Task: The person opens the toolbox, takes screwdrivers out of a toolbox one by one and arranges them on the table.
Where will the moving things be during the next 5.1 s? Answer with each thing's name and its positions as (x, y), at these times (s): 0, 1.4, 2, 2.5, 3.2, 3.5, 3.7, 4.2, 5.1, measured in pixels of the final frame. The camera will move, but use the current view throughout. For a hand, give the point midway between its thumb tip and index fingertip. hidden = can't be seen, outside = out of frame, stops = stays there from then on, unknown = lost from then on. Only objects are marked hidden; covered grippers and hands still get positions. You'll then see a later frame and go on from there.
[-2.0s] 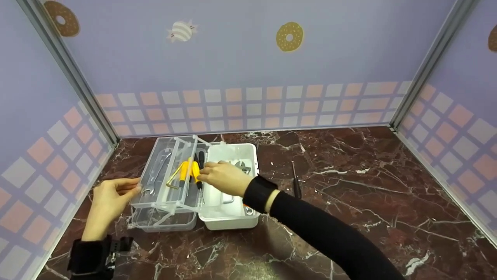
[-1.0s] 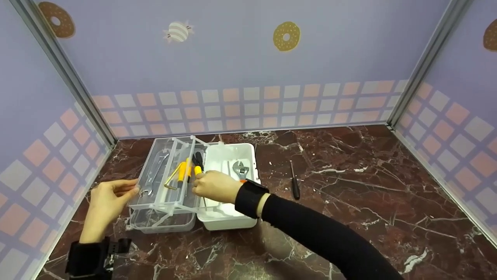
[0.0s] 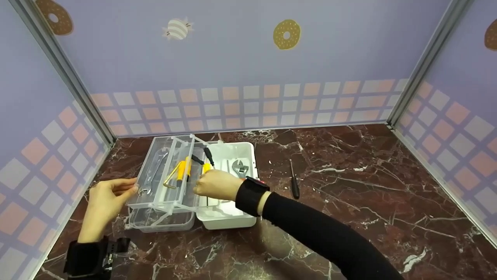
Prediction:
yellow-handled screwdriver: (207, 171) (238, 162) (274, 160) (300, 170) (305, 183) stops
right hand: (200, 186) (230, 150) (269, 148) (294, 158) (300, 172) (299, 174) (299, 174) (300, 174) (304, 165)

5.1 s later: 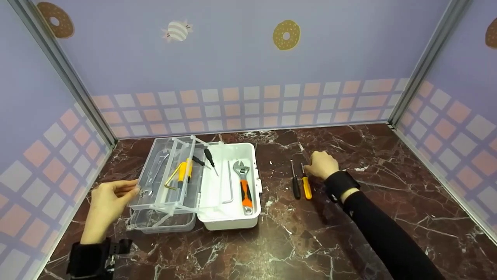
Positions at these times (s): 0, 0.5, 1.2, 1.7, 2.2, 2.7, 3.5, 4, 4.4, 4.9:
black-handled screwdriver: (210, 159) (210, 159) (210, 159) (210, 159) (208, 156) (209, 156) (210, 152) (218, 145) (237, 148) (259, 150)
right hand: (305, 165) (279, 146) (223, 151) (210, 157) (209, 158) (206, 163) (203, 159) (214, 142) (233, 137) (255, 140)

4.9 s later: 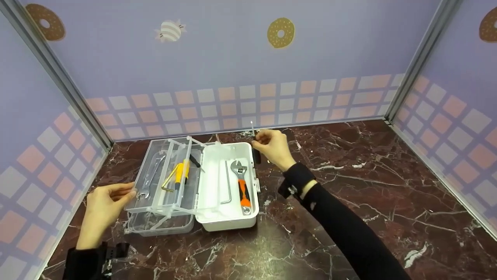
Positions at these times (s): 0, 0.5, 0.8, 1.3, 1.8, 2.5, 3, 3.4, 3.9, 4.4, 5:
black-handled screwdriver: (256, 149) (284, 151) (297, 154) (310, 167) (313, 179) stops
right hand: (252, 139) (279, 140) (292, 144) (305, 159) (309, 171) (310, 175) (310, 175) (311, 172) (307, 163) (276, 161) (248, 179)

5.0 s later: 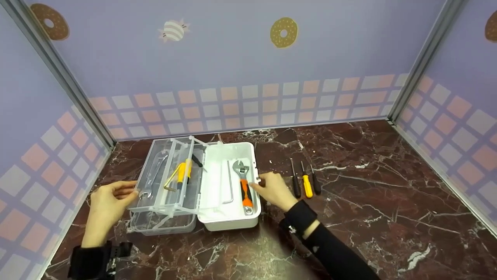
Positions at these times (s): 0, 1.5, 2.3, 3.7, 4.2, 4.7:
yellow-handled screwdriver: (182, 174) (182, 174) (182, 174) (182, 174) (182, 174) (212, 167)
right hand: (250, 179) (255, 180) (254, 179) (251, 179) (243, 166) (211, 167)

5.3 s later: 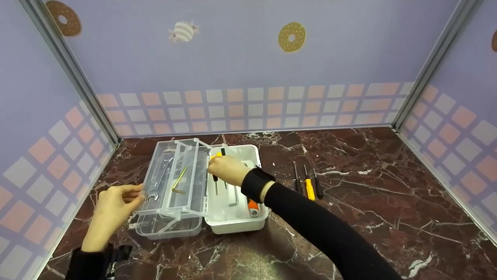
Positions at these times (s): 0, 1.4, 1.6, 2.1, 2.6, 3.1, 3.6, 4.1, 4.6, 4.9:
yellow-handled screwdriver: (214, 166) (232, 159) (245, 161) (274, 163) (305, 170) (325, 181) (328, 185) stops
right hand: (212, 171) (225, 157) (235, 155) (268, 150) (299, 160) (321, 172) (324, 178) (323, 179) (325, 177) (325, 171)

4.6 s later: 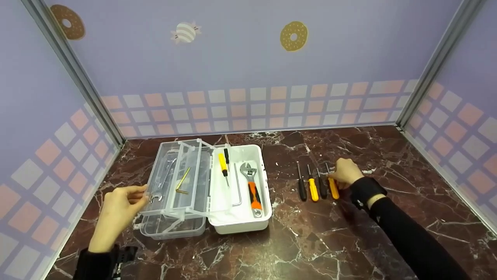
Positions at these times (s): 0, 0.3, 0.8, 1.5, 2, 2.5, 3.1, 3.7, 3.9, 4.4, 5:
right hand: (329, 176) (329, 171) (318, 154) (284, 156) (250, 155) (222, 155) (219, 160) (221, 161) (220, 161) stops

